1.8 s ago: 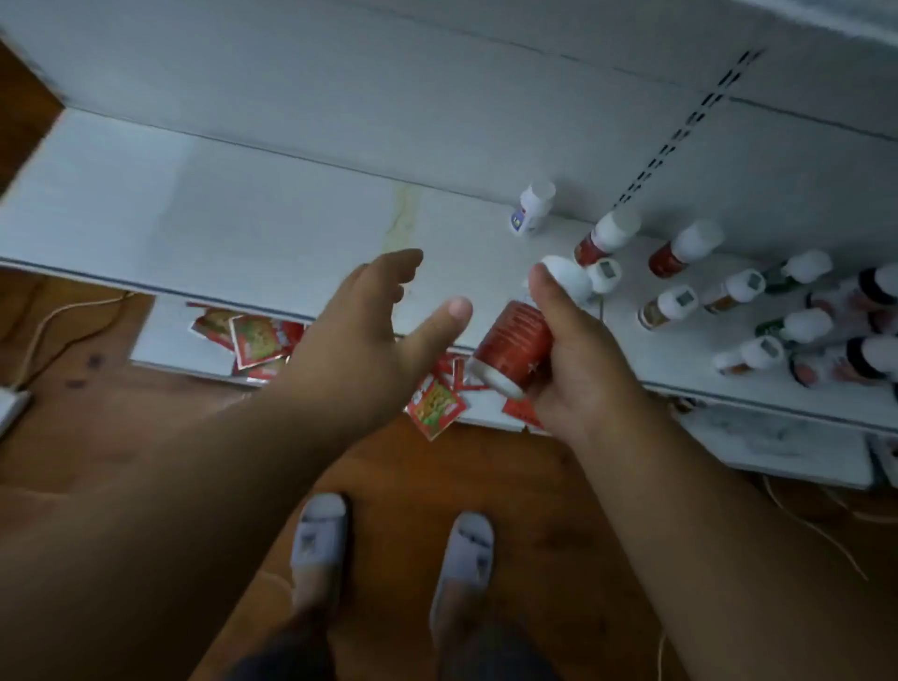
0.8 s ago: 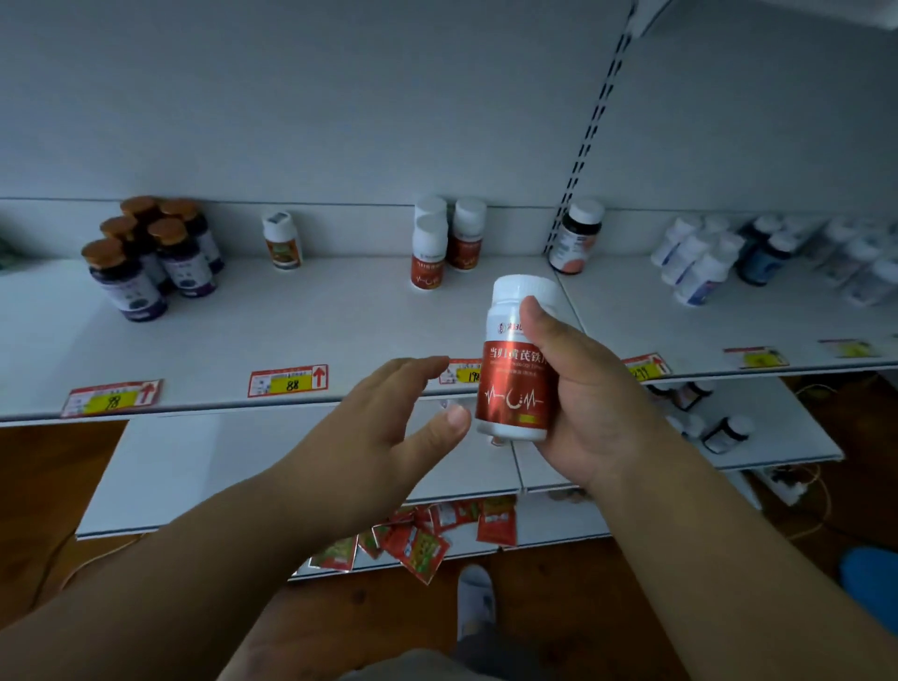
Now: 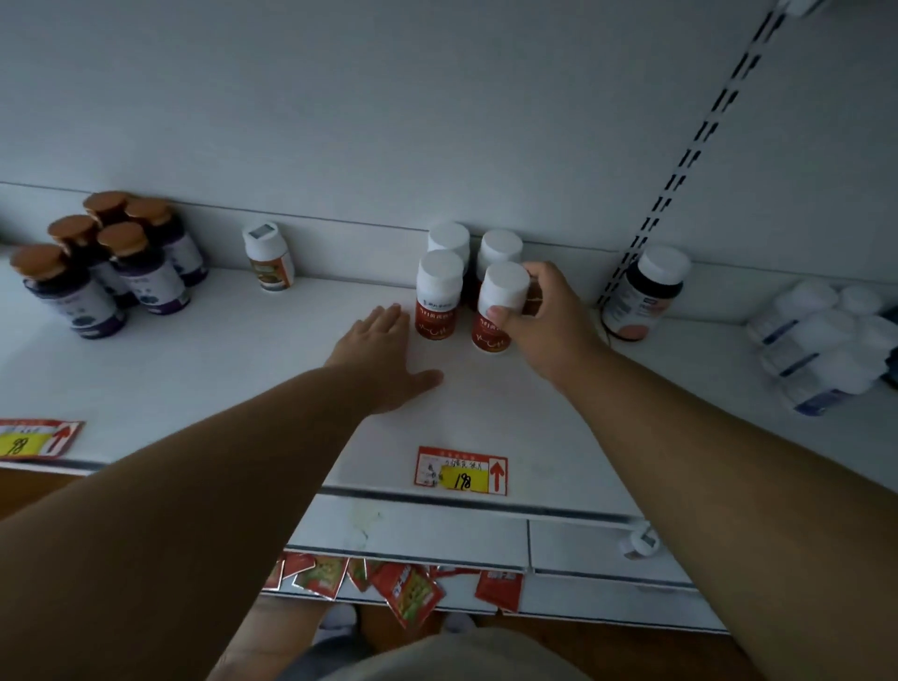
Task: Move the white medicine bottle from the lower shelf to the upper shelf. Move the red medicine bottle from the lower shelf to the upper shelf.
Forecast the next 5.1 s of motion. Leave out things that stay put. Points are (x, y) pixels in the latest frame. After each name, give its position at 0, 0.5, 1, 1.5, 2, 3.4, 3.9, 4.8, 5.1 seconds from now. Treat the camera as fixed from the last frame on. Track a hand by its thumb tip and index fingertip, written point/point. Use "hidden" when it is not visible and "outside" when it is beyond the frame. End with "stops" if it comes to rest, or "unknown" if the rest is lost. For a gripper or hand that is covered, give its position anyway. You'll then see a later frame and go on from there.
white bottle with blue label: (510, 528) (510, 528) (510, 528) (510, 528) (510, 528) outside outside (881, 386) (888, 383)
left hand: (444, 366)/(405, 299) (446, 357)/(413, 296) (421, 431)/(405, 358) (351, 631)/(356, 550) (425, 527)/(423, 486) outside outside (844, 434)/(765, 358) (841, 427)/(768, 348)
right hand: (487, 311)/(511, 275) (478, 309)/(516, 274) (465, 375)/(493, 329) (374, 588)/(398, 543) (447, 516)/(462, 495) outside outside (891, 384)/(893, 362) (892, 383)/outside

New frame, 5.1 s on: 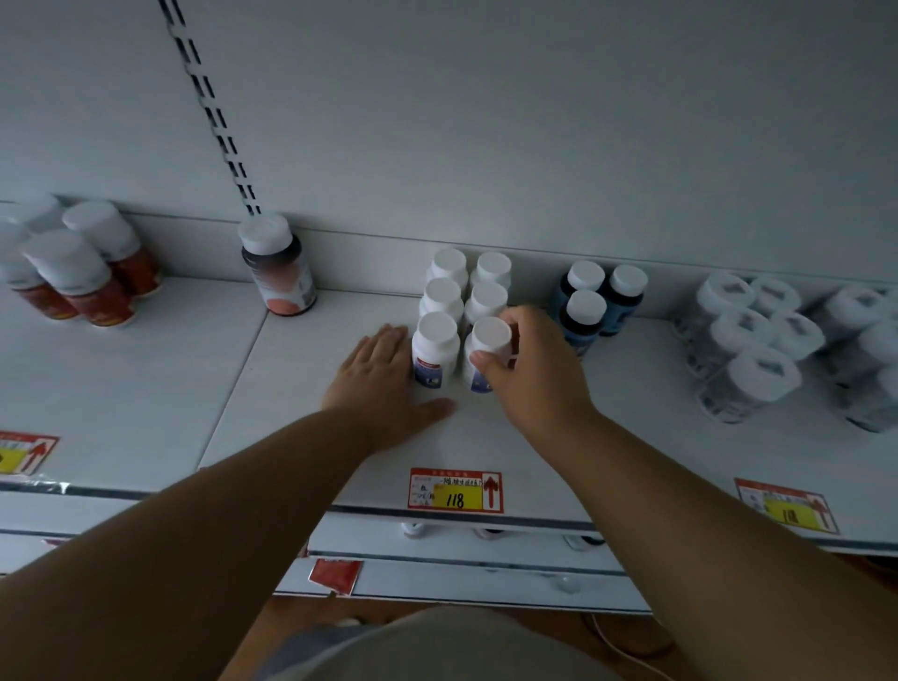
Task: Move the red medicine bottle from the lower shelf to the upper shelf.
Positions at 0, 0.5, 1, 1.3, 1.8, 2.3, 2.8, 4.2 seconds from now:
white bottle with orange label: (286, 479) (286, 479) (286, 479) (286, 479) (286, 479) (286, 481) (112, 638) outside
left hand: (455, 399)/(414, 321) (407, 415)/(384, 345) (30, 593)/(35, 497) outside/(12, 590) (212, 556)/(219, 505) (239, 535)/(236, 490) outside/(79, 595) outside
right hand: (473, 352)/(497, 324) (435, 387)/(477, 336) outside/(15, 475) outside (234, 534)/(257, 507) (276, 475)/(295, 459) (121, 574)/(144, 579) outside

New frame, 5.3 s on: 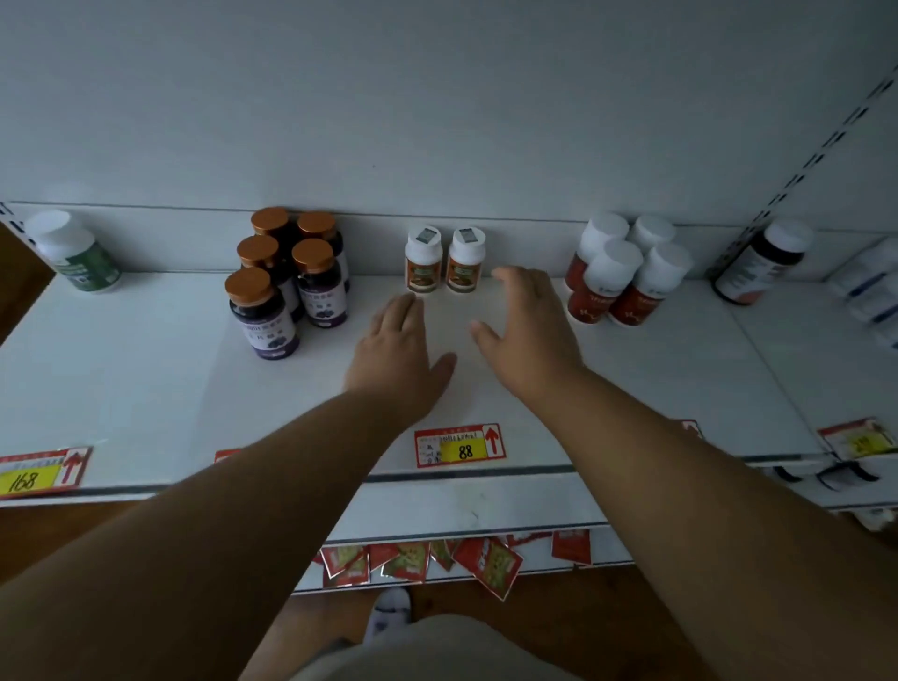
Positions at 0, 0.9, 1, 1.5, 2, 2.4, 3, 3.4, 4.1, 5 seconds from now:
red-label medicine bottle: (600, 425) (600, 425) (600, 425) (600, 425) (595, 422) (656, 513) (892, 616) (791, 403) (615, 314) (608, 320)
left hand: (453, 348)/(413, 287) (664, 591)/(646, 520) (649, 571)/(639, 509) (625, 515)/(608, 476) (596, 484)/(580, 449) (641, 546)/(606, 510) outside/(792, 567) (735, 436)/(687, 375) (635, 372)/(567, 300) (819, 547)/(792, 474)
right hand: (474, 320)/(498, 272) (692, 561)/(700, 526) (679, 551)/(685, 521) (613, 471)/(631, 439) (589, 433)/(610, 402) (666, 502)/(630, 499) outside/(848, 537) (805, 393)/(798, 357) (612, 329)/(627, 299) (864, 513)/(881, 458)

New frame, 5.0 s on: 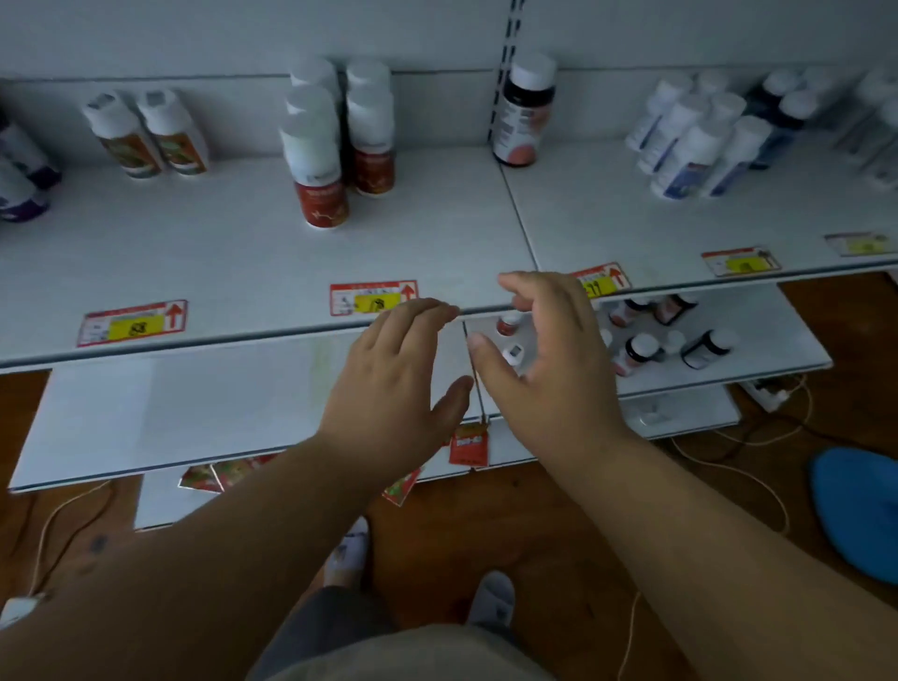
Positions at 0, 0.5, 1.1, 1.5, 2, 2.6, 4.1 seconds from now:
white bottle with orange label: (512, 357) (512, 357) (507, 358) (542, 416) (489, 300) (128, 163) (115, 165)
left hand: (468, 378)/(450, 309) (504, 419)/(501, 377) (494, 393)/(490, 360) (516, 402)/(512, 380) (402, 341)/(418, 283) (121, 208)/(108, 175) (374, 403)/(370, 322)
right hand: (478, 331)/(503, 275) (535, 397)/(551, 373) (497, 360)/(514, 342) (566, 400)/(545, 381) (494, 276)/(507, 233) (112, 165)/(113, 114) (405, 359)/(420, 315)

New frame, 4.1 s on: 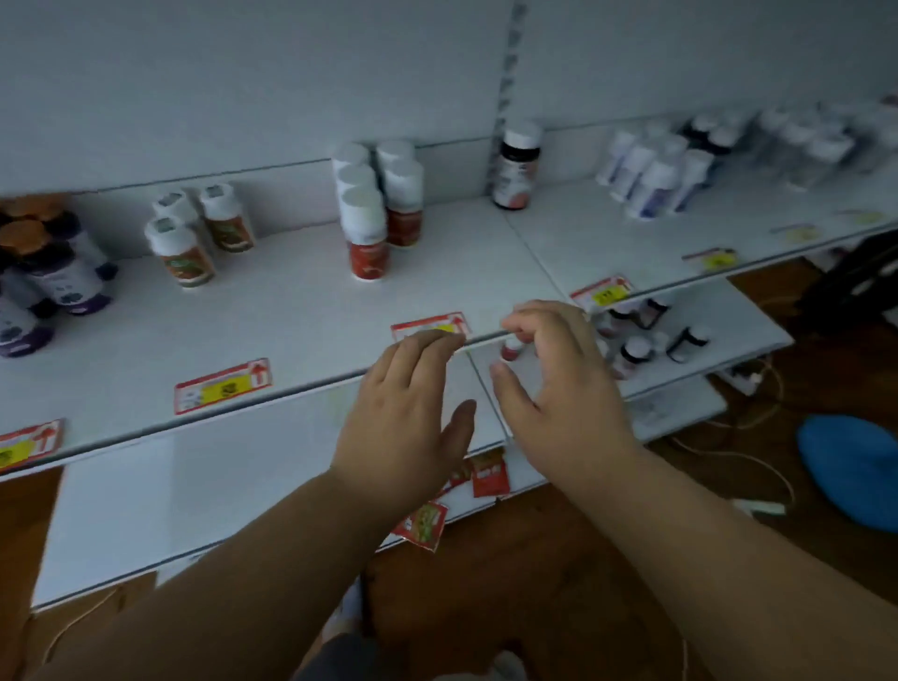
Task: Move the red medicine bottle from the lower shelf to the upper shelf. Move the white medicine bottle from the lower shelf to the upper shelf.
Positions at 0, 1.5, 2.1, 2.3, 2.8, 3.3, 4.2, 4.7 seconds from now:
red-label medicine bottle: (512, 347) (519, 345) (542, 386) (588, 405) (627, 394) (411, 261) (412, 221) (411, 222)
left hand: (479, 409)/(465, 342) (520, 376)/(518, 351) (537, 389)/(523, 375) (575, 405)/(559, 391) (586, 393)/(563, 363) (376, 315)/(354, 280) (403, 277)/(340, 243) (396, 284)/(340, 250)
right hand: (506, 365)/(513, 327) (517, 359)/(536, 338) (549, 374)/(564, 369) (592, 388)/(600, 377) (630, 343)/(628, 323) (380, 250)/(421, 209) (404, 238)/(420, 206) (409, 242)/(437, 199)

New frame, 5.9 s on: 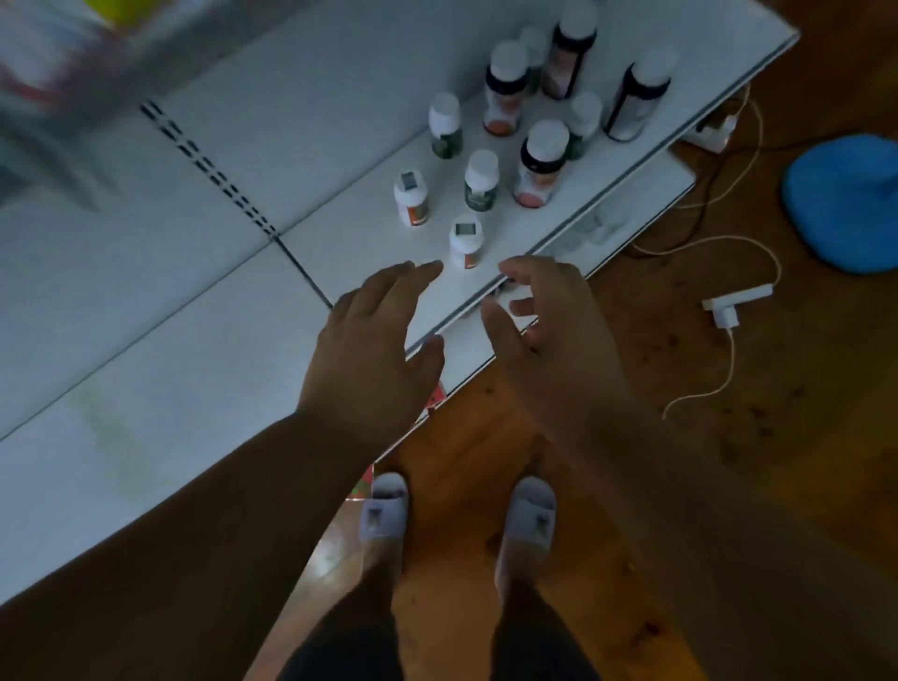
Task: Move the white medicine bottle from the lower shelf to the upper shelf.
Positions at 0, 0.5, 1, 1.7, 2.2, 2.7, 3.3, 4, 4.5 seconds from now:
white bottle with orange label: (466, 241) (458, 234) (569, 402) hidden hidden hidden hidden hidden hidden
left hand: (441, 334)/(433, 259) (440, 288)/(430, 238) (521, 491)/(459, 322) unknown
right hand: (487, 299)/(502, 257) (446, 252)/(456, 205) (573, 279)/(523, 307) unknown

